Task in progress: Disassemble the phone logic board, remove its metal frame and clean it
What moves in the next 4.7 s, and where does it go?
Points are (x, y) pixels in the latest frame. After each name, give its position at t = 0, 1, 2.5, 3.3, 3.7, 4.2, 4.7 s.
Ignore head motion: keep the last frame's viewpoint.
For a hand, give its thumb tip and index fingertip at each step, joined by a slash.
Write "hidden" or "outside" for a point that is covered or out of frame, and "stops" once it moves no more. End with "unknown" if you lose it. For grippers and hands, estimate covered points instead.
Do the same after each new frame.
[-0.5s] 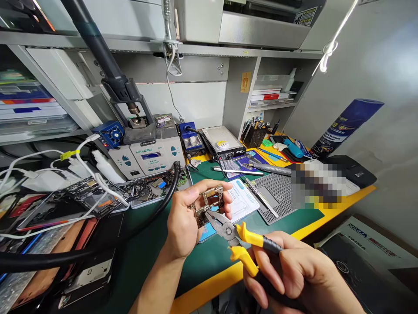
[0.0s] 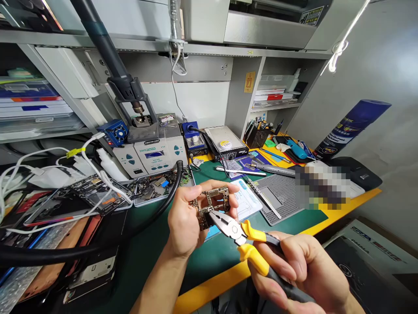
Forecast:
phone logic board with metal frame: (211, 205) (211, 197) (225, 188) (221, 197) (223, 200) (223, 200) (219, 200)
yellow and black pliers: (246, 241) (246, 224) (257, 233) (257, 237) stops
left hand: (201, 185)/(237, 190) (204, 171)/(226, 176) (225, 185)/(236, 181) (216, 183)/(236, 180) (219, 183)/(240, 181) (216, 182)/(243, 181) (208, 182)/(237, 172)
right hand: (289, 275)/(291, 274) (305, 281)/(263, 269) (290, 280)/(280, 275) unknown

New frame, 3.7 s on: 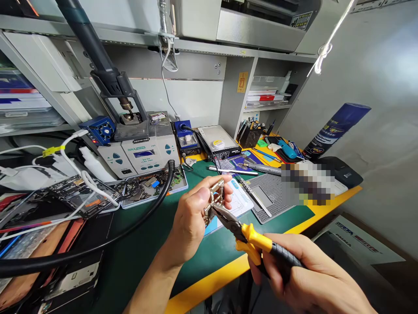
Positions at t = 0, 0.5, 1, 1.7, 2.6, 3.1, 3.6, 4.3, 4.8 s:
phone logic board with metal frame: (214, 200) (213, 200) (210, 200) (207, 199) (204, 195) (210, 194) (215, 205) (208, 194) (203, 193)
yellow and black pliers: (248, 238) (248, 239) (247, 237) (248, 233) (239, 229) (245, 225) (252, 225) (244, 216) (241, 215)
left hand: (209, 183)/(231, 180) (205, 182)/(233, 180) (198, 182)/(228, 171) (193, 181)/(221, 168) (186, 180)/(216, 170) (191, 182)/(222, 172) (205, 184)/(234, 195) (196, 180)/(221, 174) (191, 181)/(211, 170)
right hand: (279, 282)/(260, 268) (303, 294)/(291, 282) (300, 285)/(300, 274) (282, 259)/(279, 263) (248, 227)/(265, 263) (281, 248)/(280, 253) (296, 243)/(295, 249) (271, 224)/(266, 231) (250, 215)/(253, 233)

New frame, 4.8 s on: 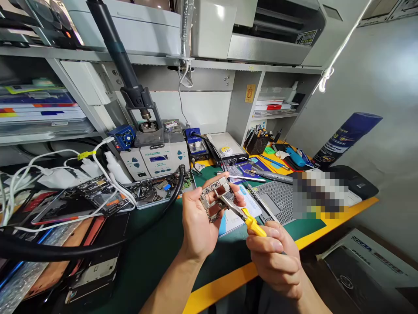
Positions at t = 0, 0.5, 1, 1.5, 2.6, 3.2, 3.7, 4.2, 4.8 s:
yellow and black pliers: (250, 221) (249, 224) (255, 232) (249, 215) (249, 207) stops
left hand: (203, 185)/(221, 175) (202, 187)/(223, 173) (192, 179)/(216, 170) (211, 177)/(224, 177) (221, 180)/(229, 185) (214, 177)/(230, 185) (208, 179)/(227, 183) (207, 176)/(227, 183) (203, 178)/(224, 181)
right hand: (259, 221)/(261, 240) (276, 235)/(277, 245) (288, 287)/(254, 266) (274, 243)/(255, 235) (279, 226)/(269, 230) (275, 232)/(267, 239) (264, 234)/(262, 238) (265, 237)/(264, 240) (263, 239)/(259, 239)

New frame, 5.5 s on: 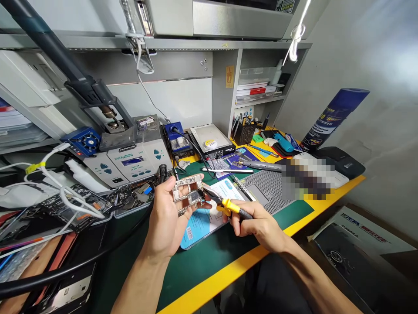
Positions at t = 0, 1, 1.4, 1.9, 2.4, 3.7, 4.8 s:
phone logic board with metal frame: (188, 194) (188, 194) (191, 195) hidden hidden (166, 182) (168, 180)
yellow and black pliers: (226, 206) (226, 209) (229, 208) hidden hidden (196, 182) (197, 183)

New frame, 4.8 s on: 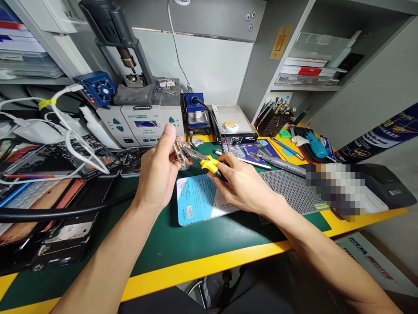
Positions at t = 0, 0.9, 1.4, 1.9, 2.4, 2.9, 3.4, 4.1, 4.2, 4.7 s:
phone logic board with metal frame: (180, 153) (182, 154) (181, 153) (179, 153) (174, 154) (172, 155) (169, 153) (186, 154) (185, 158) (187, 161)
yellow and black pliers: (208, 164) (208, 165) (208, 166) (209, 165) (210, 165) (211, 165) (219, 159) stops
right hand: (212, 176)/(214, 174) (210, 175)/(217, 182) (209, 177)/(219, 188) (209, 174)/(224, 188) (210, 174)/(217, 194) (210, 173)/(218, 197) (217, 163)/(228, 192) (223, 165)/(230, 189) (222, 168)/(230, 190) (222, 168)/(229, 185)

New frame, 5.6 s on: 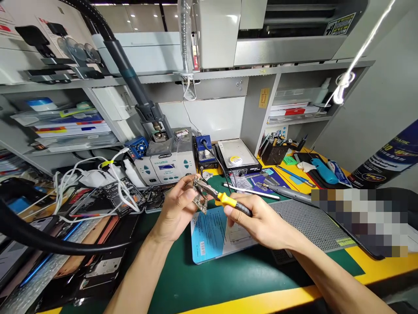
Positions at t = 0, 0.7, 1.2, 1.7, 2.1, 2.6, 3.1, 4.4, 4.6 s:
phone logic board with metal frame: (200, 194) (194, 191) (199, 193) (201, 194) (198, 197) (197, 200) (196, 202) (192, 213) (192, 213)
yellow and black pliers: (223, 199) (222, 195) (226, 195) (227, 198) (228, 203) (228, 205) (229, 207) (235, 214) (236, 213)
left hand: (196, 188)/(200, 177) (193, 193)/(195, 174) (197, 196)/(198, 176) (196, 201)/(198, 176) (193, 208)/(197, 176) (191, 212)/(200, 179) (191, 214)/(201, 180) (187, 242)/(202, 188) (185, 249)/(203, 192)
right hand: (223, 208)/(232, 227) (228, 208)/(219, 201) (234, 201)/(226, 196) (230, 205)/(226, 203) (227, 211)/(229, 216) (226, 215)/(232, 225) (226, 216)/(232, 226) (240, 213)/(237, 217) (239, 213)/(238, 216)

